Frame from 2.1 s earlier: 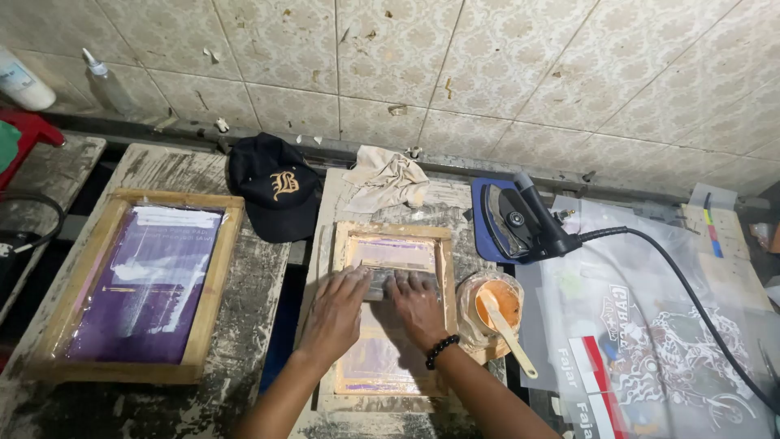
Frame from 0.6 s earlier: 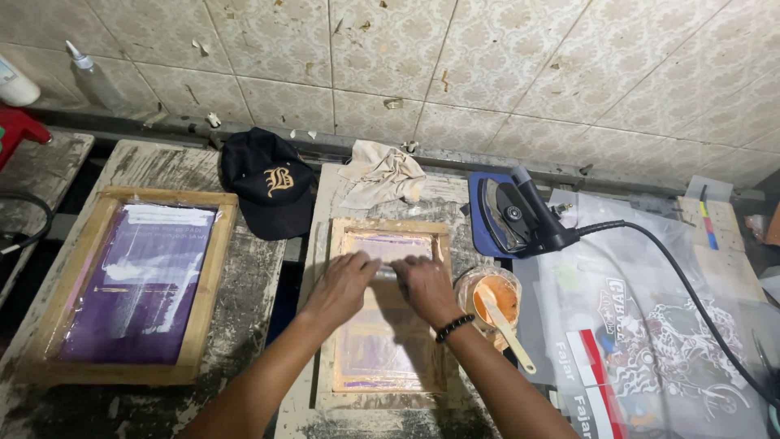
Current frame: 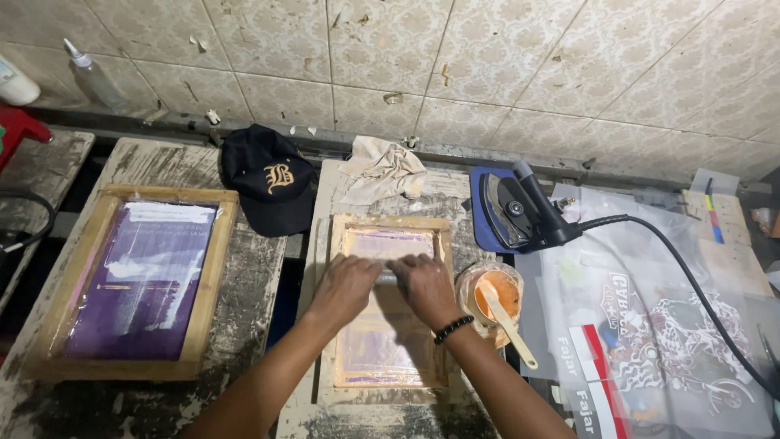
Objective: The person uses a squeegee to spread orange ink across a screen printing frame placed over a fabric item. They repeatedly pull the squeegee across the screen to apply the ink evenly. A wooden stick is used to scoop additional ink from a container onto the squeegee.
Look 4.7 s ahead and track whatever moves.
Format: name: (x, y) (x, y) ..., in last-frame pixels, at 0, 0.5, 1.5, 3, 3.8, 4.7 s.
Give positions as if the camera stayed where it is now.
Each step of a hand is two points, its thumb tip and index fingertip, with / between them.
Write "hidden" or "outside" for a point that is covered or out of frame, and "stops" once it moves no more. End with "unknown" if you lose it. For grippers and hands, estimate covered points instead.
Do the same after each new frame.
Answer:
squeegee with metal handle: (386, 271) (386, 250) (388, 279) (386, 286) (404, 325) (437, 346)
left hand: (367, 279)/(379, 271) (368, 261)/(377, 253) (359, 277)/(373, 283) (366, 296)/(373, 285) (358, 338)/(342, 297) (336, 364)/(297, 343)
right hand: (400, 279)/(397, 275) (403, 267)/(402, 261) (409, 273)/(395, 272) (404, 294)/(406, 290) (428, 347)/(423, 330) (439, 351)/(444, 337)

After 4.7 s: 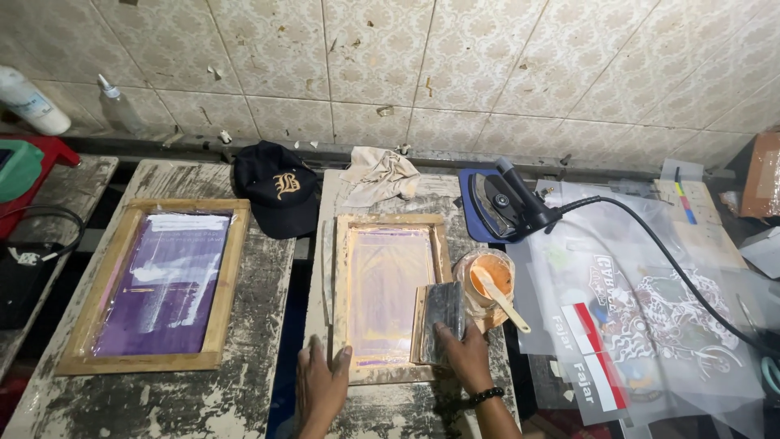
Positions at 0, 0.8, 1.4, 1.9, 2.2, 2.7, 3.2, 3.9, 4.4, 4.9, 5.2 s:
squeegee with metal handle: (439, 322) (439, 318) (457, 279) (449, 298) (437, 319) (423, 270) (383, 286) (384, 304) (388, 295) (380, 299) (384, 265)
wooden screen frame with orange ink: (390, 296) (391, 297) (394, 272) (391, 278) (386, 293) (388, 296) stops
left hand: (347, 347)/(310, 334) (345, 332)/(330, 312) (351, 286)/(329, 274) (345, 307)/(325, 287) (343, 328)/(325, 304) (341, 320)/(329, 293) (340, 316)/(330, 290) (341, 316)/(329, 291) (341, 317)/(330, 291) (339, 313)/(329, 291) (336, 313)/(330, 294)
right hand: (440, 325)/(445, 315) (442, 323)/(464, 306) (447, 287)/(459, 287) (438, 301)/(449, 301) (439, 320)/(449, 304) (425, 283)/(428, 272) (399, 303)/(391, 282) (397, 300)/(391, 296) (405, 300)/(391, 282) (394, 295)/(395, 293) (395, 276)/(390, 256)

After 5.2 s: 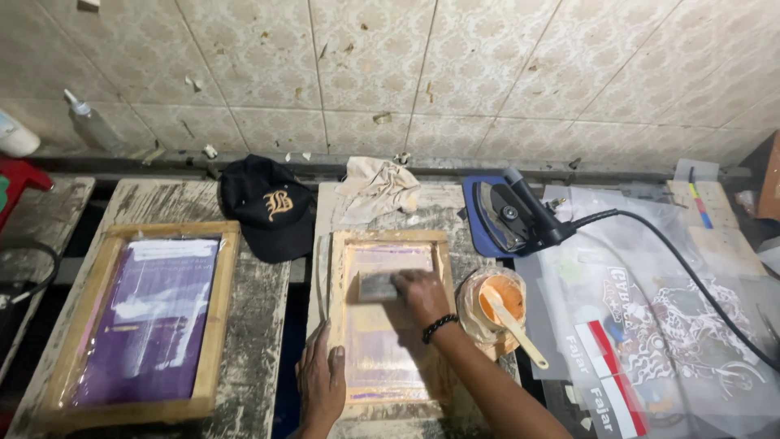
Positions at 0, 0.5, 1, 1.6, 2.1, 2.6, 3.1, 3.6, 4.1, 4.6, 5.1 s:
squeegee with metal handle: (388, 287) (381, 267) (391, 287) (381, 271) (387, 284) (387, 273) (391, 358) (438, 343) (442, 342) (461, 319) (441, 352)
wooden screen frame with orange ink: (390, 322) (391, 320) (389, 321) (388, 321) (391, 322) (392, 322) (393, 320) (392, 323) (395, 321) (400, 302) (390, 322)
left hand: (337, 346)/(331, 322) (338, 345)/(331, 320) (336, 342)/(330, 322) (334, 343)/(328, 319) (336, 345)/(329, 320) (336, 346)/(330, 322) (336, 349)/(330, 323) (340, 356)/(325, 323) (348, 351)/(334, 314) (352, 319)/(334, 282) (335, 357)/(332, 322)
right hand: (400, 298)/(393, 277) (398, 263)/(386, 256) (405, 287)/(395, 273) (393, 272)/(384, 263) (401, 289)/(391, 272) (402, 269)/(391, 264) (410, 352)/(395, 345) (435, 344)/(466, 332) (442, 348)/(447, 339) (460, 334)/(468, 332) (440, 355)/(443, 351)

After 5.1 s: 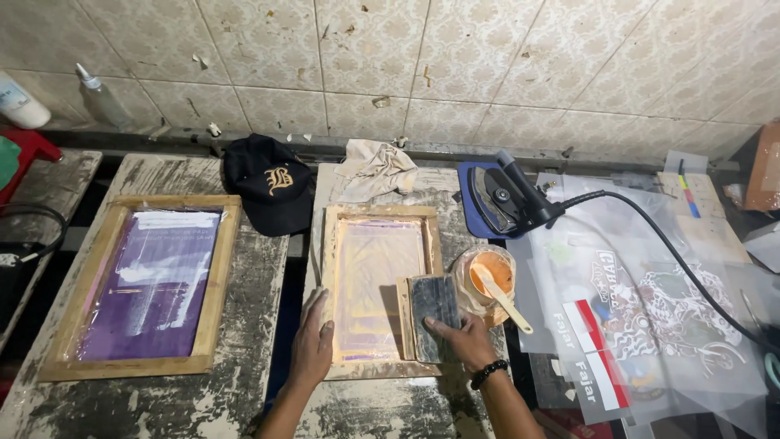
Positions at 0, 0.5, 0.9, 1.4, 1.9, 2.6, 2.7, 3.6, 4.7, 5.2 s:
squeegee with metal handle: (430, 318) (383, 253) (381, 278) (380, 300) (383, 294) (377, 258) (378, 263) (384, 271) (387, 272) (383, 265)
left hand: (328, 323)/(327, 290) (322, 286)/(308, 269) (326, 283)/(322, 265) stops
right hand: (430, 321)/(432, 318) (404, 260)/(391, 246) (397, 275)/(383, 263) (398, 296)/(384, 291) (399, 293)/(383, 282) (392, 259)/(380, 245) (384, 268)/(377, 254) (396, 269)/(386, 258) (400, 269)/(389, 262) (400, 260)/(386, 253)

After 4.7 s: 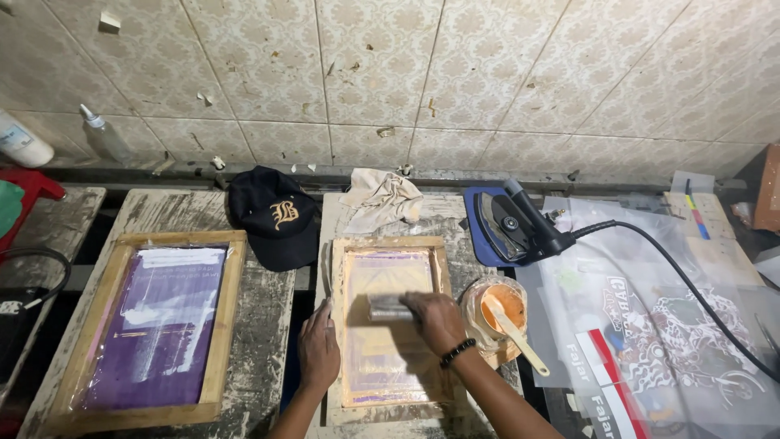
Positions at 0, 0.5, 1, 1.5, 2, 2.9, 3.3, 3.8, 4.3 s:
squeegee with metal handle: (397, 309) (393, 301) (395, 330) (400, 350) (443, 358) (469, 335) (460, 352) (447, 360) (434, 311)
wooden screen frame with orange ink: (390, 327) (390, 327) (391, 323) (392, 326) (391, 327) (400, 298) (396, 317) stops
left hand: (329, 323)/(330, 300) (329, 321)/(330, 300) (330, 319)/(332, 299) (330, 323)/(331, 300) (339, 327)/(331, 301) (351, 277)/(332, 254) (348, 302)/(332, 275) (348, 324)/(342, 294) (339, 321)/(342, 297)
right hand: (411, 306)/(399, 298) (409, 296)/(395, 289) (411, 327)/(401, 316) (423, 368)/(413, 360) (448, 354)/(475, 350) (469, 325)/(486, 343) (460, 343)/(476, 359) (450, 362)/(474, 347) (435, 322)/(436, 315)

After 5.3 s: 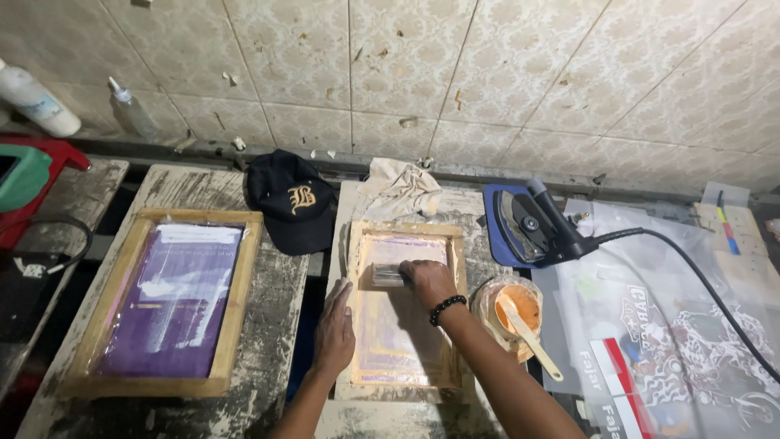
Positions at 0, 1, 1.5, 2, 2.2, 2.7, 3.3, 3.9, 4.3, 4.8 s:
squeegee with metal handle: (397, 274) (394, 265) (398, 279) (399, 259) (401, 315) (402, 307) (404, 329) (405, 321) (400, 282) (402, 343)
right hand: (407, 278)/(401, 272) (405, 278)/(401, 263) (400, 291)/(399, 269) (406, 258)/(401, 255) (410, 312)/(406, 313) (398, 323)/(397, 300) (406, 326)/(403, 320) (415, 317)/(407, 308) (410, 281)/(408, 278) (414, 351)/(405, 335)

